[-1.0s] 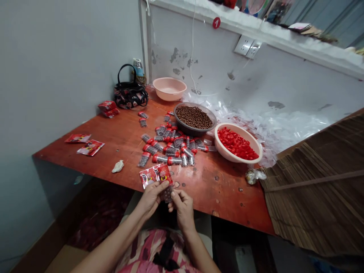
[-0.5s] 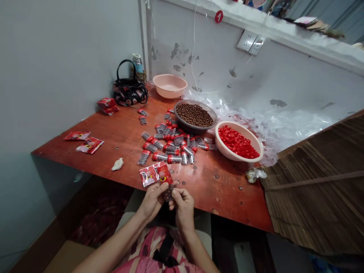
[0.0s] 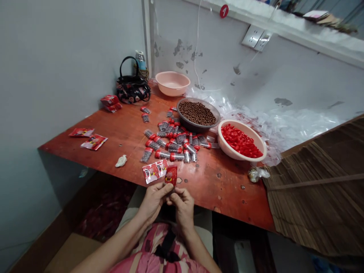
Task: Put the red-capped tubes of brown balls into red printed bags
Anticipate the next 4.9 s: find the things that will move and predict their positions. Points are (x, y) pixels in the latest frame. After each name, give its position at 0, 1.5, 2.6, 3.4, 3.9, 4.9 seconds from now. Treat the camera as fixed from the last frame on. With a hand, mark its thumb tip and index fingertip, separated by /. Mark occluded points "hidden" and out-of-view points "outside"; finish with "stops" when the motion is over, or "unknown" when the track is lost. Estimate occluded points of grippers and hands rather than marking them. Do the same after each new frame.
red printed bag: hidden hidden (151, 172) (159, 167) (158, 176) (163, 169)
red-capped tube of brown balls: (177, 157) (177, 157) (177, 157) (177, 157) (175, 157) (170, 181)
left hand: (171, 185)/(174, 187) (170, 190)/(171, 194) (155, 175)/(157, 167) (156, 179)/(162, 172) (157, 176)/(151, 186) (161, 166)/(161, 167)
right hand: (174, 193)/(174, 192) (175, 193)/(175, 191) (171, 188)/(170, 191) (165, 172)/(165, 166) (175, 163)/(172, 159) (175, 187)/(171, 184)

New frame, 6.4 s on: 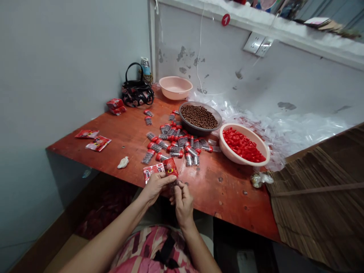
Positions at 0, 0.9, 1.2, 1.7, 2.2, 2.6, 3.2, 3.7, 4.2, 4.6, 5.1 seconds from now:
red printed bag: (171, 168) (172, 174) (165, 174) (121, 190) hidden hidden hidden hidden hidden hidden hidden
red printed bag: hidden hidden hidden hidden (152, 175) (152, 175) (154, 176) (150, 176) (149, 176) (159, 174) (165, 170)
red-capped tube of brown balls: (162, 158) (162, 158) (162, 158) (162, 158) (162, 158) (162, 158) (162, 158) (160, 157) (166, 181) (164, 185) (169, 186)
left hand: (175, 177)/(176, 180) (173, 183)/(175, 191) (169, 183)/(171, 184) (122, 198)/(130, 196) (152, 178)/(154, 172) (153, 178)/(153, 172) (150, 180)/(148, 169) (148, 179)/(149, 182) (146, 172)/(146, 174) (157, 171)/(157, 172) (165, 175)/(166, 174)
right hand: (178, 187)/(175, 185) (178, 185)/(176, 189) (175, 187)/(175, 184) (161, 190)/(163, 188) (169, 188)/(167, 192) (165, 182)/(162, 183) (159, 172)/(161, 166) (160, 162)/(163, 157) (172, 181)/(167, 181) (167, 191)/(166, 187) (171, 189)/(170, 184)

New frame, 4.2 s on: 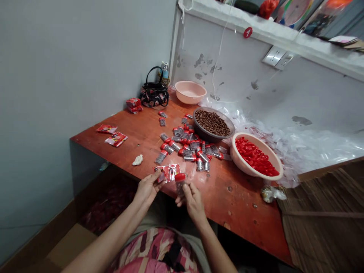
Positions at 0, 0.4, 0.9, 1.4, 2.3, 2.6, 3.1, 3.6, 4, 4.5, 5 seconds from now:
red printed bag: (162, 176) (172, 175) (179, 172) (180, 171) (181, 170) (179, 171) (180, 175) (155, 180) hidden hidden hidden
red printed bag: hidden hidden hidden hidden hidden hidden hidden hidden (164, 173) (168, 173) (176, 179)
left hand: (160, 172)/(160, 173) (171, 172)/(172, 174) (180, 177)/(180, 176) (182, 178)/(184, 181) (183, 179)/(182, 183) (184, 180)/(182, 184) (183, 184)/(182, 190) (159, 190)/(164, 190) (163, 185)/(164, 175) (167, 182)/(171, 175) (176, 182)/(176, 184)
right hand: (186, 184)/(181, 183) (181, 194)/(179, 189) (185, 192)/(183, 187) (185, 191)/(182, 190) (186, 190)/(183, 187) (186, 190)/(183, 187) (188, 189)/(187, 188) (173, 192)/(176, 189) (177, 188)/(175, 190) (177, 178)/(180, 170) (189, 171)/(189, 165)

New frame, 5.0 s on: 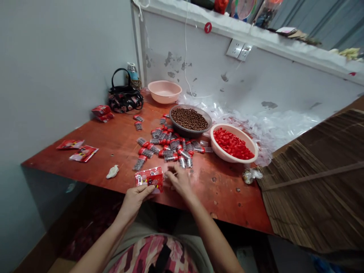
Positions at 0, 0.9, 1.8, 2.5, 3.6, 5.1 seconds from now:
red printed bag: (155, 183) (155, 173) (161, 173) (159, 174) (109, 195) hidden
red-capped tube of brown balls: (181, 162) (163, 187) (166, 188) (163, 190) hidden hidden
red printed bag: hidden hidden hidden hidden (142, 180) (158, 181)
left hand: (154, 187)/(156, 188) (155, 176)/(155, 177) (163, 182)/(164, 188) (160, 184)/(163, 190) (113, 201)/(126, 194) (158, 181)/(158, 186)
right hand: (169, 172)/(168, 166) (166, 193)/(163, 192) (168, 191)/(165, 192) (168, 191)/(165, 196) (156, 194)/(159, 193) (190, 166)/(196, 167)

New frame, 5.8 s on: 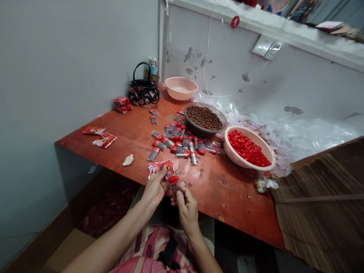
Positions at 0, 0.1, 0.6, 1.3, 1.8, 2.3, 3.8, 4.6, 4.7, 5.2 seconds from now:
red printed bag: (168, 171) (169, 170) (174, 170) (174, 168) (176, 168) (177, 169) hidden hidden hidden hidden
red printed bag: hidden hidden hidden hidden hidden hidden (166, 170) (171, 175) (172, 176) (166, 175)
left hand: (167, 169)/(167, 170) (169, 170)/(169, 171) (176, 174)/(175, 173) (178, 176)/(180, 177) (180, 178)/(179, 181) (179, 179)/(178, 185) (159, 174)/(160, 168) (171, 178)/(171, 179) (172, 177)/(171, 179) (166, 173)/(166, 175)
right hand: (179, 192)/(176, 188) (180, 192)/(177, 186) (182, 192)/(180, 184) (180, 190)/(178, 183) (183, 188)/(180, 183) (184, 186)/(177, 188) (174, 182)/(173, 187) (180, 170)/(181, 166) (184, 165)/(185, 162) (186, 165)/(186, 165)

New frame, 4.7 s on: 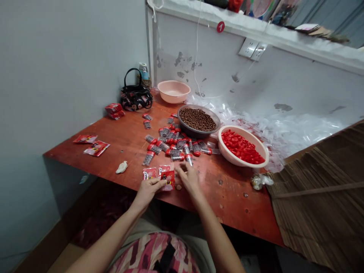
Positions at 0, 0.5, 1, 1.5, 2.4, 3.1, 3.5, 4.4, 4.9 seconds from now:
red printed bag: (167, 180) (160, 180) (149, 183) (154, 182) (168, 179) (165, 174) (166, 174) (167, 178) (110, 192)
red-capped tube of brown balls: (189, 159) (186, 165) (168, 167) (164, 197) (171, 194) (171, 189) (170, 190) hidden hidden
left hand: (166, 182)/(166, 184) (161, 178)/(161, 180) (146, 183)/(149, 183) (154, 176)/(154, 179) (169, 183)/(170, 185) (169, 183)/(171, 185) (169, 182)/(170, 188) (169, 190)/(169, 196) (124, 201)/(133, 195)
right hand: (178, 168)/(180, 165) (181, 168)/(181, 167) (168, 169)/(169, 168) (162, 200)/(161, 203) (166, 196)/(167, 196) (173, 193)/(173, 191) (174, 193)/(172, 193) (172, 192)/(176, 191) (158, 196)/(161, 193)

